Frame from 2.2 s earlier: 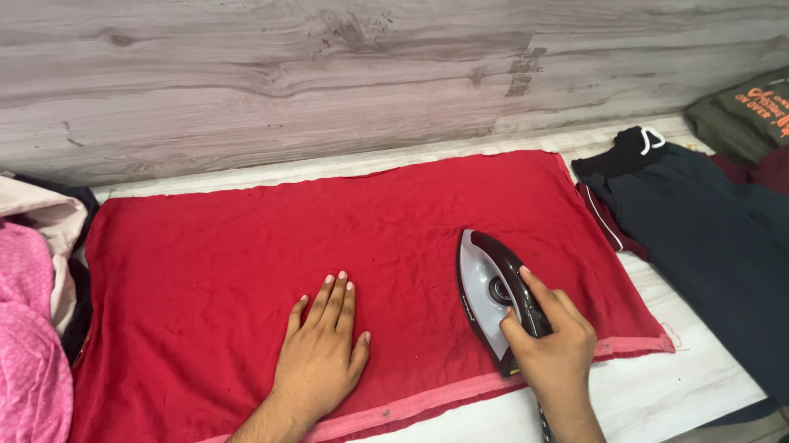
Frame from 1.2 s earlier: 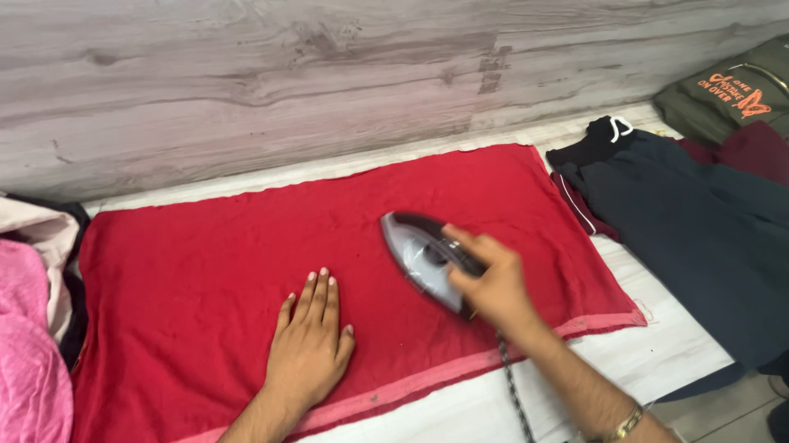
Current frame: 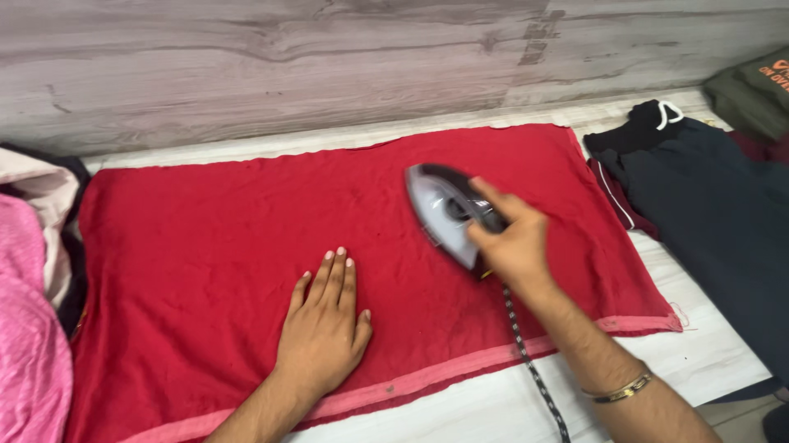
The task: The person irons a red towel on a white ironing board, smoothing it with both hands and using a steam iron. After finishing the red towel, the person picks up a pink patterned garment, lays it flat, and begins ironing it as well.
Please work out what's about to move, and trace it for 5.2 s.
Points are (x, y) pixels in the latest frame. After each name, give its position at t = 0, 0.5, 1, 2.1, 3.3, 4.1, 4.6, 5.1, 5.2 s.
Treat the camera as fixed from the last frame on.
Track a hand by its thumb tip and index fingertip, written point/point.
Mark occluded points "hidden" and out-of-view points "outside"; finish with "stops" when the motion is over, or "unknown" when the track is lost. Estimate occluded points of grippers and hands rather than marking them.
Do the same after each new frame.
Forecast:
black and grey iron: (454, 217) (438, 205) (378, 221) (422, 233) (444, 204) (351, 204) (474, 156) (417, 200) (431, 193)
left hand: (363, 311)/(345, 259) (363, 313)/(342, 262) (361, 313)/(334, 263) (363, 317)/(336, 270) (361, 318)/(334, 273) (250, 224)/(210, 196) (246, 230)/(201, 202) (297, 206)/(267, 175) (330, 194)/(301, 164)
right hand: (471, 224)/(474, 177) (455, 212)/(455, 167) (401, 228)/(396, 183) (436, 233)/(440, 188) (459, 214)/(470, 173) (373, 210)/(370, 166) (479, 163)/(494, 128) (431, 206)/(431, 163) (448, 200)/(450, 156)

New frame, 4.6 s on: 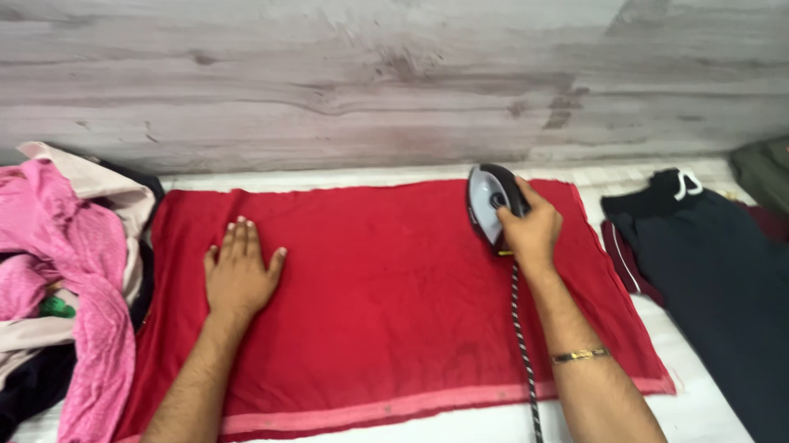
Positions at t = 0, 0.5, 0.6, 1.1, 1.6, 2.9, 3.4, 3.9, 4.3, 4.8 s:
black and grey iron: (496, 206) (435, 243) (450, 238) (566, 217) (430, 264) (250, 303) (264, 246) (243, 212) (252, 244) (229, 343)
left hand: (281, 252)/(246, 224) (327, 235)/(305, 205) (358, 227)/(336, 198) (374, 228)/(348, 199) (383, 318)/(353, 271) (179, 432)/(160, 417) (200, 434)/(117, 410) (219, 436)/(118, 406) (212, 433)/(120, 414) (170, 442)/(132, 417)
right hand: (500, 213)/(517, 181) (448, 250)/(452, 210) (466, 245)/(471, 205) (573, 220)/(594, 191) (448, 266)/(452, 226) (285, 295)/(255, 255) (289, 240)/(272, 204) (267, 210)/(251, 176) (273, 241)/(259, 203) (266, 322)/(230, 289)

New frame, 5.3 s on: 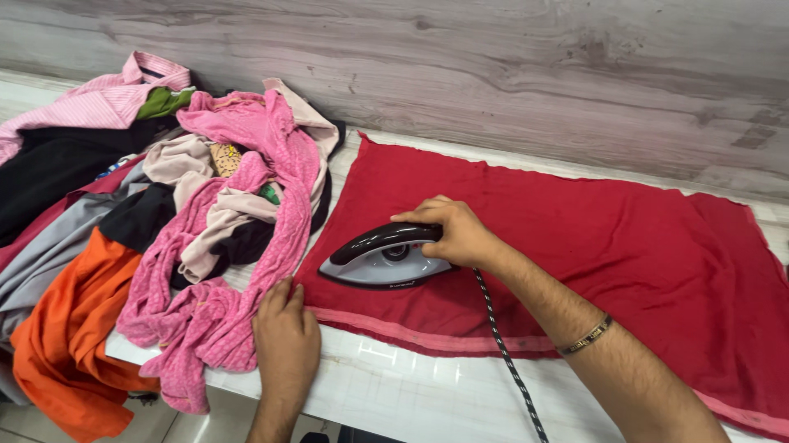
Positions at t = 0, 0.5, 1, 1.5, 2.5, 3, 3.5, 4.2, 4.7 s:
black and grey iron: (387, 257) (413, 293) (540, 310) (524, 293) (495, 289) (498, 284) (538, 277) (507, 283) (489, 293)
left hand: (304, 308)/(297, 286) (323, 304)/(286, 287) (302, 311)/(283, 286) (404, 261)/(399, 244) (415, 248)/(403, 219) (427, 257)/(418, 227) (428, 250)/(423, 221) (434, 255)/(427, 226) (432, 256)/(426, 225)
right hand: (427, 248)/(394, 217) (439, 257)/(418, 248) (552, 273)/(540, 273) (580, 270)/(551, 255) (510, 306)/(528, 251) (516, 294)/(529, 257) (542, 284)/(563, 258) (519, 297)/(533, 264) (497, 303)/(512, 268)

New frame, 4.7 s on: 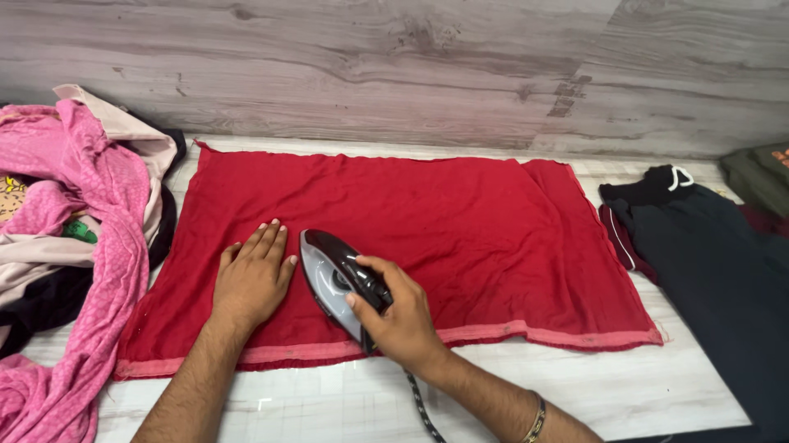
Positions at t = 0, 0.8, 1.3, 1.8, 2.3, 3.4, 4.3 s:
black and grey iron: (344, 285) (494, 258) (434, 269) (425, 271) (472, 256) (409, 271) (484, 275)
left hand: (292, 259)/(281, 228) (298, 251)/(289, 221) (336, 273)/(326, 239) (338, 277)/(323, 239) (336, 276)/(320, 240) (334, 273)/(322, 238) (311, 276)/(295, 238)
right hand: (352, 294)/(362, 256) (496, 258)/(522, 233) (441, 275)/(461, 244) (431, 277)/(450, 246) (471, 259)/(493, 234) (414, 279)/(431, 248) (483, 285)/(508, 250)

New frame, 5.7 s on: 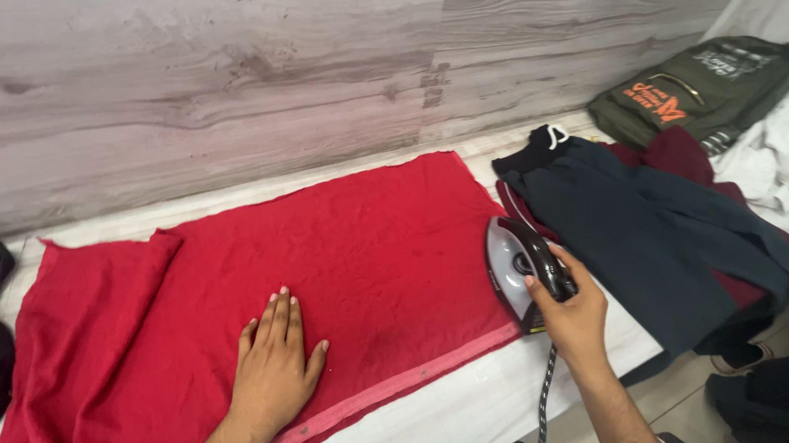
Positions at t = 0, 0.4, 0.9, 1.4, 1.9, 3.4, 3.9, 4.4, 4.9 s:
black and grey iron: (524, 271) (351, 278) (443, 204) (353, 264) (425, 226) (386, 260) (350, 288) (506, 241) (495, 268)
left hand: (320, 341)/(292, 294) (288, 310)/(258, 275) (273, 314)/(239, 280) (264, 324)/(229, 292) (263, 325)/(225, 295) (281, 335)/(249, 293) (282, 337)/(249, 292) (281, 332)/(249, 285) (360, 362)/(340, 305)
right hand: (522, 279)/(545, 246) (368, 283)/(373, 240) (440, 207)/(458, 181) (367, 265)/(374, 228) (422, 230)/(441, 202) (392, 263)/(408, 233) (370, 288)/(378, 249) (514, 242)/(532, 220) (503, 274)/(505, 250)

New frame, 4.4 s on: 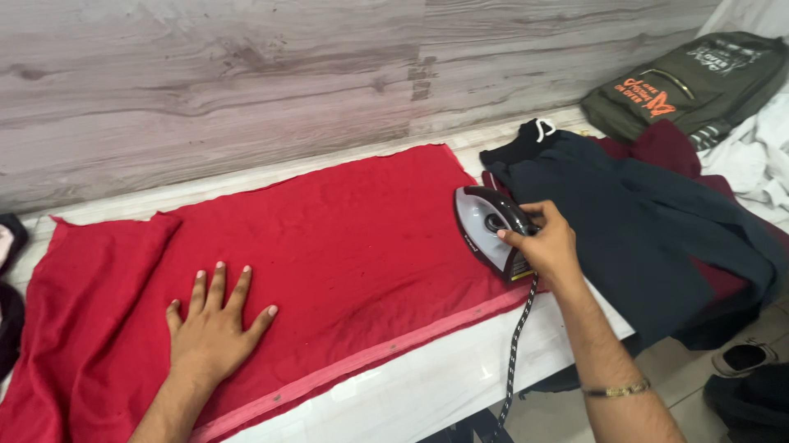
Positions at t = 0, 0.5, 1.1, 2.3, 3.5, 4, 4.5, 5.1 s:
black and grey iron: (493, 230) (480, 254) (600, 239) (566, 258) stops
red towel with pink hem: (277, 292) (277, 292) (277, 292) (291, 272) (264, 261) (313, 294) (295, 285) (287, 295)
left hand: (274, 310)/(246, 266) (347, 339)/(330, 285) (327, 330)/(311, 275) outside/(111, 410) outside (99, 239)/(92, 212) (157, 257)/(116, 237) (135, 288)/(93, 264)
right hand: (499, 230)/(518, 210) (487, 258)/(490, 237) (590, 281)/(608, 256) (463, 326)/(461, 283) unknown

